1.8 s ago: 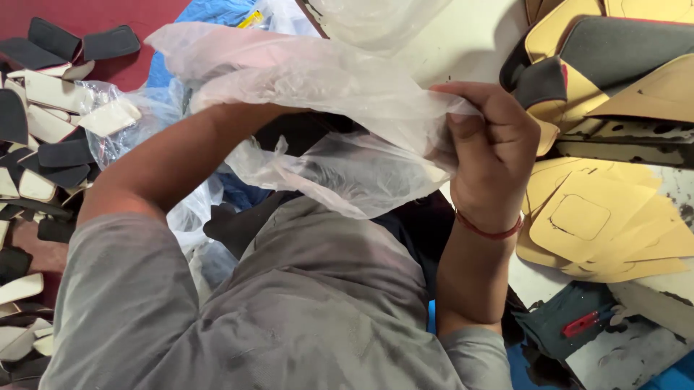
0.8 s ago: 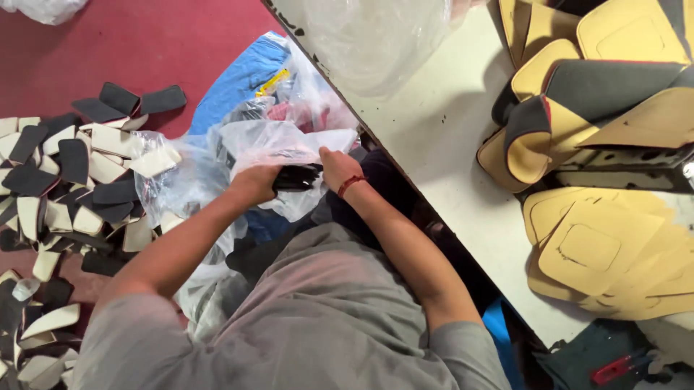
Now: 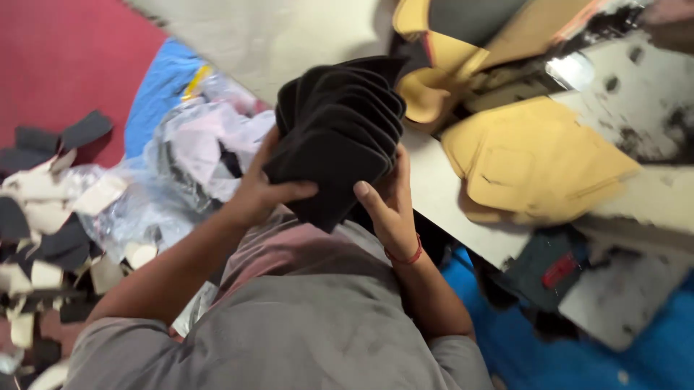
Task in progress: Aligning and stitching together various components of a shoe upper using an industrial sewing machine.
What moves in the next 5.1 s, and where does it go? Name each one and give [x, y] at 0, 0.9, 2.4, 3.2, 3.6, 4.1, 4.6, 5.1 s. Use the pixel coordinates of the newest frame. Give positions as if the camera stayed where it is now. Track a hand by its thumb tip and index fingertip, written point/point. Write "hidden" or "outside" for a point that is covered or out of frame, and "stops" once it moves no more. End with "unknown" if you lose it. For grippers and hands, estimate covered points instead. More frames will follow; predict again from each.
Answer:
stack of black fabric pieces: [336, 141] [428, 164] [467, 166] [467, 166] [474, 135] [480, 149] [475, 173] [475, 173]
black fabric piece: hidden hidden [444, 215] [439, 186] [433, 184] [449, 199] [460, 179] [466, 148]
yellow shoe tongue piece: [507, 165] [507, 165] [507, 165] [507, 165] [507, 165] [507, 165] [496, 191] [455, 196]
left hand: [307, 193]/[290, 119] [417, 128]/[426, 120] [408, 212]/[415, 199] [422, 181]/[424, 150] [431, 176]/[430, 165] [437, 194]/[438, 182] [458, 169]/[457, 166] [457, 162]/[466, 159]
right hand: [355, 190]/[380, 137] [433, 211]/[426, 203] [464, 233]/[483, 209] [469, 173]/[512, 154] [462, 178]/[484, 149] [477, 182]/[476, 152] [516, 200]/[533, 195] [492, 208]/[499, 202]

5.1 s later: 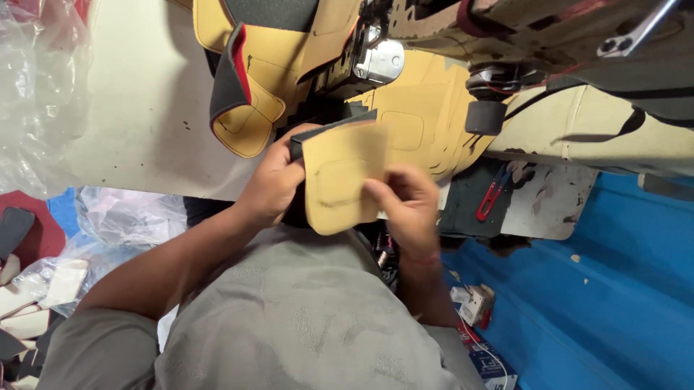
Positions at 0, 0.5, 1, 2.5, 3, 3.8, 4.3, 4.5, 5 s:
yellow shoe tongue piece: [345, 177] [319, 169] [316, 169] [302, 125] [308, 119] [310, 107] [305, 106] [305, 108] [307, 78]
left hand: [321, 153]/[333, 139] [304, 150]/[318, 137] [300, 151]/[314, 134] [293, 106]/[299, 94] [299, 97]/[301, 80] [293, 86]/[302, 64] [295, 125]/[302, 96] [288, 127]/[304, 107] [296, 115]/[315, 90]
right hand: [380, 182]/[385, 171] [360, 177]/[367, 159] [356, 179]/[362, 163] [358, 129]/[347, 133] [573, 165]/[595, 163] [361, 168]/[364, 151] [350, 170]/[346, 153] [348, 172]/[332, 168] [354, 148]/[336, 155]

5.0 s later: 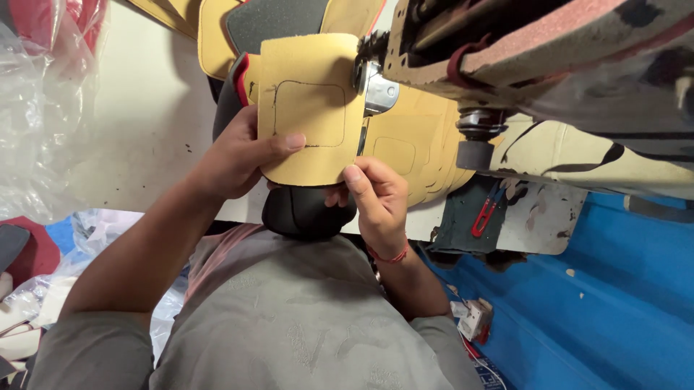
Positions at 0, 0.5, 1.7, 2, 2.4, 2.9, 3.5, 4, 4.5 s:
yellow shoe tongue piece: [310, 110] [315, 64] [286, 84] [289, 91] [289, 75] [289, 67] [293, 94] [298, 110] [301, 113]
left hand: [298, 139]/[315, 114] [305, 92]/[324, 62] [296, 113]/[293, 87] [295, 122]/[297, 111] [310, 108]/[306, 95] [309, 86]/[310, 74] [286, 122]/[324, 137] [302, 194]/[303, 182] [292, 99]/[279, 46]
right hand: [353, 170]/[336, 176] [352, 144]/[335, 139] [327, 190]/[321, 181] [329, 191]/[322, 183] [329, 190]/[322, 181] [328, 189]/[322, 180] [330, 189]/[326, 183] [341, 186]/[331, 177] [312, 181]/[300, 168]

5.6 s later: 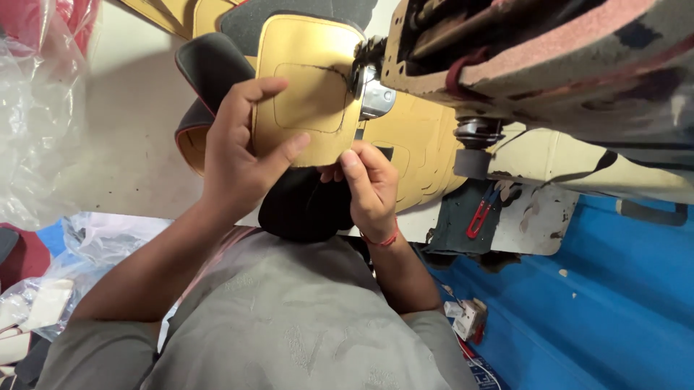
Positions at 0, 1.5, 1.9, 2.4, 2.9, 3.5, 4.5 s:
yellow shoe tongue piece: [309, 95] [320, 58] stops
black fabric piece: hidden hidden hidden [370, 196] [318, 201] [319, 178] [310, 164]
yellow shoe tongue piece: [399, 154] [399, 154] [399, 154] [399, 154] [399, 154] [440, 224] [307, 212]
left hand: [303, 139]/[282, 86] [321, 160]/[306, 155] [376, 268]/[383, 264] [343, 220]/[335, 199] [313, 208]/[321, 189] [303, 177]/[314, 154] [283, 201]/[314, 159]
right hand: [350, 155]/[331, 160] [473, 207]/[476, 196] [481, 202]/[481, 192] [423, 222]/[418, 187] [407, 152]/[442, 123] [454, 217]/[463, 206] [340, 227]/[350, 196]

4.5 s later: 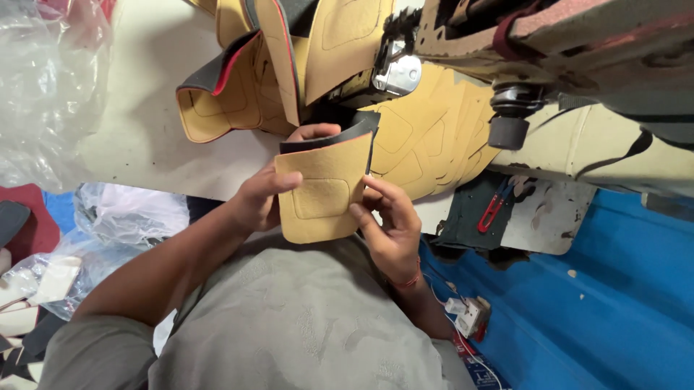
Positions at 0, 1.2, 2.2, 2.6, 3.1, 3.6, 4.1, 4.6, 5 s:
yellow shoe tongue piece: [322, 190] [318, 181] [322, 154] [322, 139] [322, 136] [323, 130] [323, 128] [334, 127] [323, 124]
left hand: [301, 175]/[331, 137] [298, 164]/[319, 139] [311, 134]/[317, 106] [317, 115]/[315, 88] [311, 108]/[321, 85] [309, 102]/[318, 81] [311, 96]/[324, 70] [318, 144]/[321, 103] [304, 138]/[317, 113]
right hand: [353, 209]/[365, 178] [354, 198]/[369, 183] [377, 119]/[369, 119] [379, 103]/[368, 108] [380, 104]/[369, 105] [537, 185]/[567, 178] [598, 192]/[632, 183] [373, 171]/[376, 156] [355, 183]/[338, 184]

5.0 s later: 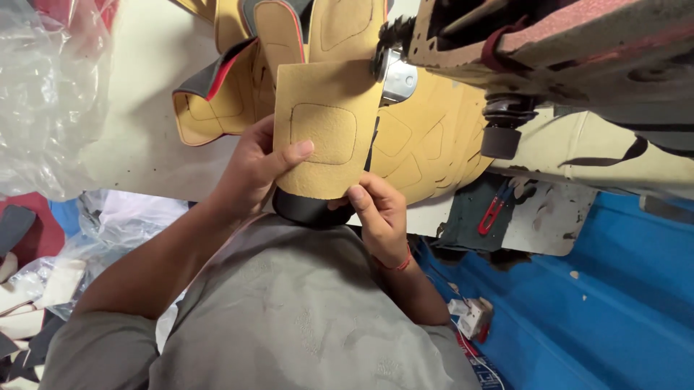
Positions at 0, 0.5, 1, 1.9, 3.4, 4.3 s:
yellow shoe tongue piece: [324, 131] [326, 106] [332, 63] [334, 28] [304, 65] [301, 48]
left hand: [306, 145]/[319, 120] [307, 141]/[322, 100] [322, 93]/[332, 58] [329, 55]/[340, 38] [327, 106]/[328, 98] [311, 69]/[339, 78]
right hand: [356, 188]/[340, 189] [358, 174]/[342, 181] [369, 138]/[355, 150] [352, 160]/[337, 155] [346, 174]/[337, 170] [344, 174]/[335, 169]

